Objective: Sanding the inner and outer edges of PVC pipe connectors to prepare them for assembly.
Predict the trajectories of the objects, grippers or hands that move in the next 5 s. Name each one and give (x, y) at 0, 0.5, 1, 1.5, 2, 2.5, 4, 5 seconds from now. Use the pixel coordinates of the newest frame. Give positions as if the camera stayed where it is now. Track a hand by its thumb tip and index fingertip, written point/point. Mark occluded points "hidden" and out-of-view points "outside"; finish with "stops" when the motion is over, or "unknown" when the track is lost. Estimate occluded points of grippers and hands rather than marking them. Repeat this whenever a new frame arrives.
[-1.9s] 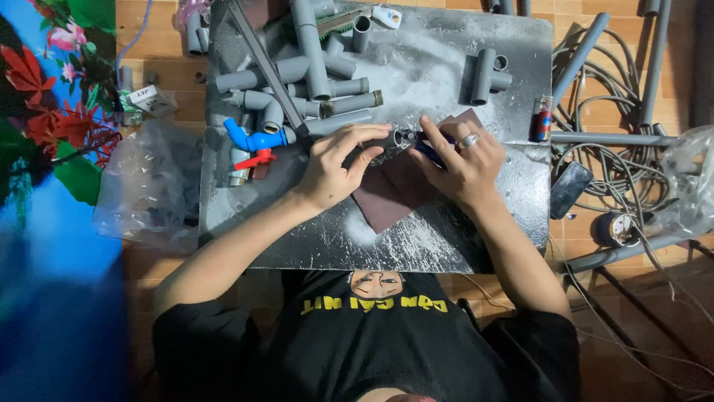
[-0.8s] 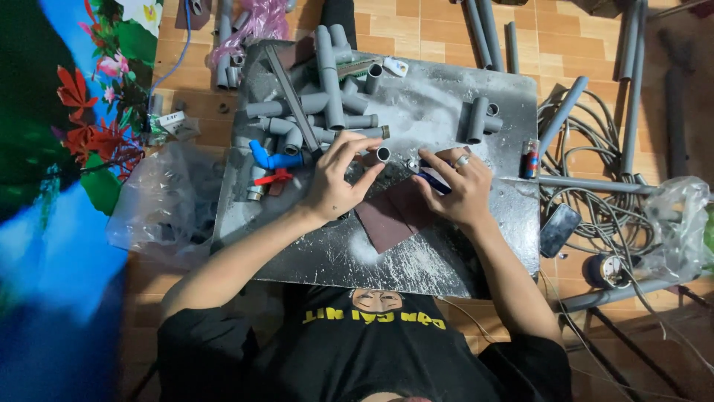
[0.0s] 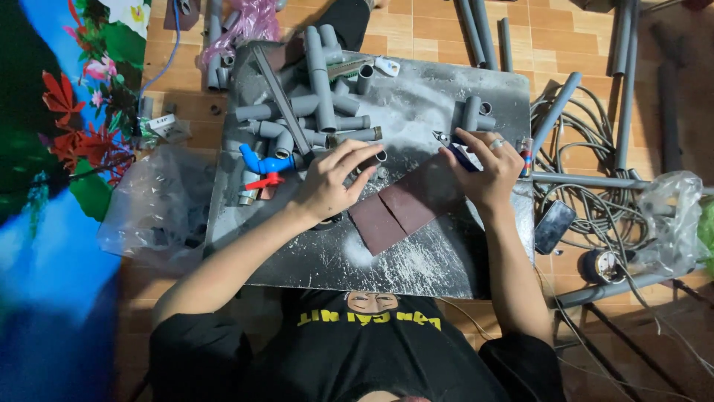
short gray PVC connector: (375, 159) (376, 177) (395, 179) (393, 184) (387, 190) (379, 188) stops
blue-handled cutters: (459, 152) (449, 170) (432, 182) (421, 181) (410, 179) (406, 171) (419, 179) (419, 179)
gray PVC pipe with dark ends: (355, 136) (355, 136) (355, 136) (355, 136) (355, 136) (355, 136) (481, 114) (445, 113)
left hand: (373, 163)/(383, 146) (385, 178)/(387, 172) (392, 184)/(388, 184) (395, 187)/(386, 188) (336, 131)/(346, 127) (298, 102)/(295, 103) (364, 138)/(353, 138) (332, 138)/(347, 142)
right hand: (448, 144)/(457, 130) (433, 171)/(432, 148) (410, 188)/(413, 164) (403, 181)/(402, 171) (393, 188)/(387, 178) (392, 209)/(385, 175) (495, 113)/(505, 101) (453, 115)/(465, 100)

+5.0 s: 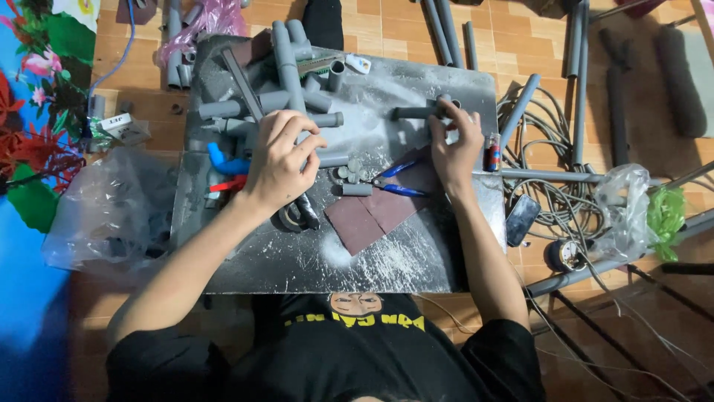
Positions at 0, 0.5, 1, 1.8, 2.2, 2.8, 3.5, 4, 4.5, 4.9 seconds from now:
gray PVC pipe with dark ends: (419, 113) (427, 107) (440, 116) (413, 125) (415, 123) (412, 125) (402, 138) (394, 135) (396, 131) (414, 119)
left hand: (310, 140)/(325, 144) (327, 153)/(328, 155) (327, 156)/(325, 160) (330, 156)/(329, 155) (332, 155)/(330, 156) (336, 163)/(330, 160) stops
right hand: (428, 115)/(438, 100) (439, 110)/(449, 94) (455, 112)/(464, 95) (417, 127)/(423, 112) (424, 130)/(430, 115) (422, 130)/(427, 115) (406, 142)/(413, 132) (396, 143)/(402, 133) (398, 138)/(405, 127) (421, 129)/(427, 114)

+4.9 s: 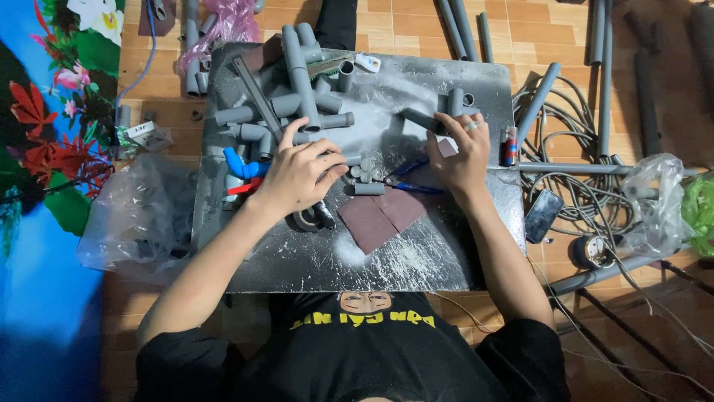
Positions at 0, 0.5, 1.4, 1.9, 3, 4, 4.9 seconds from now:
gray PVC pipe with dark ends: (423, 119) (443, 112) (432, 106) (443, 97) (441, 108) (416, 113) (417, 108)
right hand: (429, 129)/(435, 113) (459, 122)/(459, 100) (450, 115)/(450, 93) (461, 105)/(463, 83) (454, 114)/(460, 94) (430, 123)/(430, 106) (433, 123)/(434, 103)

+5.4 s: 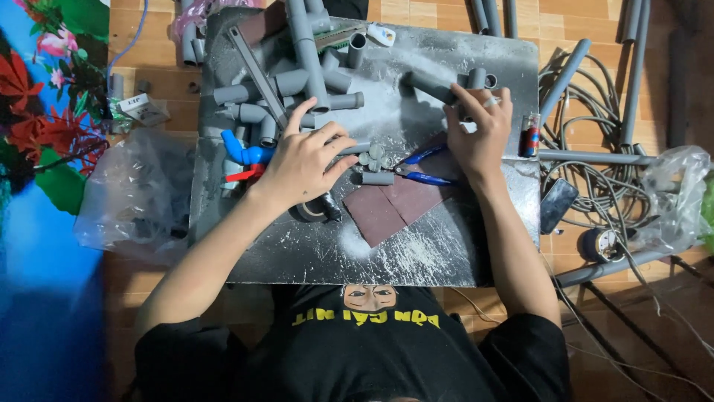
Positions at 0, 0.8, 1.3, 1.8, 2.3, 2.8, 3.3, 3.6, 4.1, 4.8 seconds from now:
gray PVC pipe with dark ends: (432, 87) (450, 96) (455, 98) (430, 117) (415, 120) (412, 121) (403, 131) (428, 150) (412, 143) (400, 134)
left hand: (359, 158)/(350, 145) (359, 162)/(352, 147) (359, 159)/(351, 147) (359, 162)/(353, 148) (341, 141)/(360, 125) (336, 137)/(356, 119) (343, 139)/(359, 118) (346, 142)/(356, 118) (350, 147)/(357, 122) (350, 141)/(362, 123)
right hand: (448, 105)/(450, 84) (466, 111)/(471, 91) (473, 111)/(477, 88) (444, 128)/(448, 111) (429, 133)/(431, 119) (424, 133)/(426, 120) (412, 143)/(418, 134) (434, 152)/(439, 136) (413, 150)/(423, 143) (404, 155)/(404, 140)

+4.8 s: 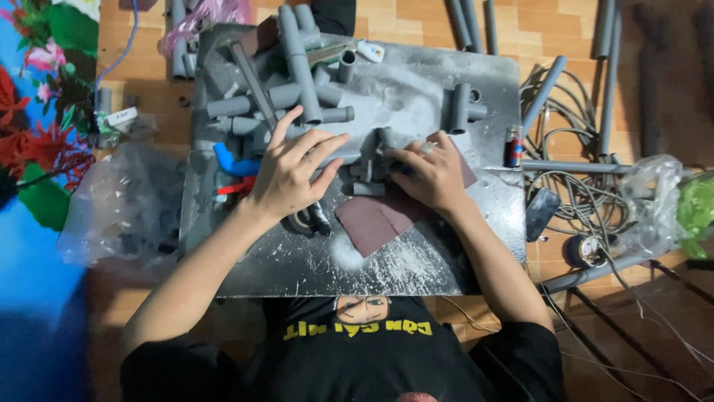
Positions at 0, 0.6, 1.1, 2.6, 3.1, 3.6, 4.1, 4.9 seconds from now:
gray PVC pipe with dark ends: (387, 146) (378, 143) (376, 140) (391, 135) (427, 112) (463, 106) (457, 120) (450, 122)
left hand: (340, 153)/(351, 136) (340, 157)/(349, 142) (340, 155)/(348, 139) (342, 156)/(352, 140) (348, 115)/(360, 123) (381, 86)/(396, 72) (373, 77)/(382, 73) (373, 91)/(378, 89)
right hand: (392, 166)/(391, 152) (391, 165)/(384, 148) (392, 163)/(382, 146) (397, 149)/(390, 137) (436, 129)/(427, 117) (464, 116)/(465, 112) (449, 119)/(459, 114) (441, 121)/(452, 113)

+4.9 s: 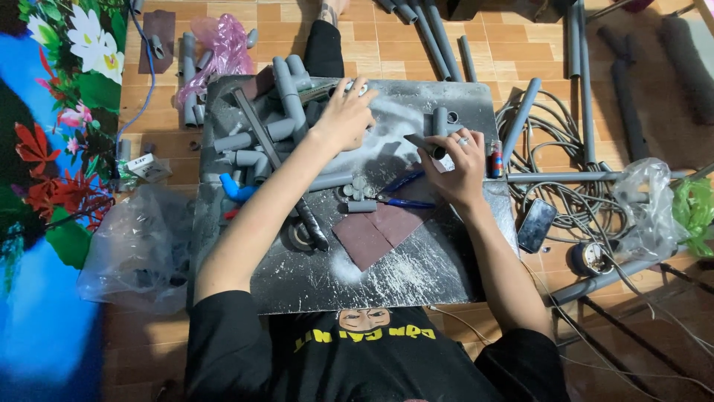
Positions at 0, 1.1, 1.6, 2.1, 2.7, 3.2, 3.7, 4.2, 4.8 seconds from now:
left hand: (360, 130)/(365, 128) (350, 116)/(360, 119) (367, 109)/(362, 106) (376, 122)/(368, 115) (342, 118)/(343, 116) (357, 149)/(348, 124) (352, 146)/(355, 122) (363, 131)/(373, 125) (367, 125)/(371, 129)

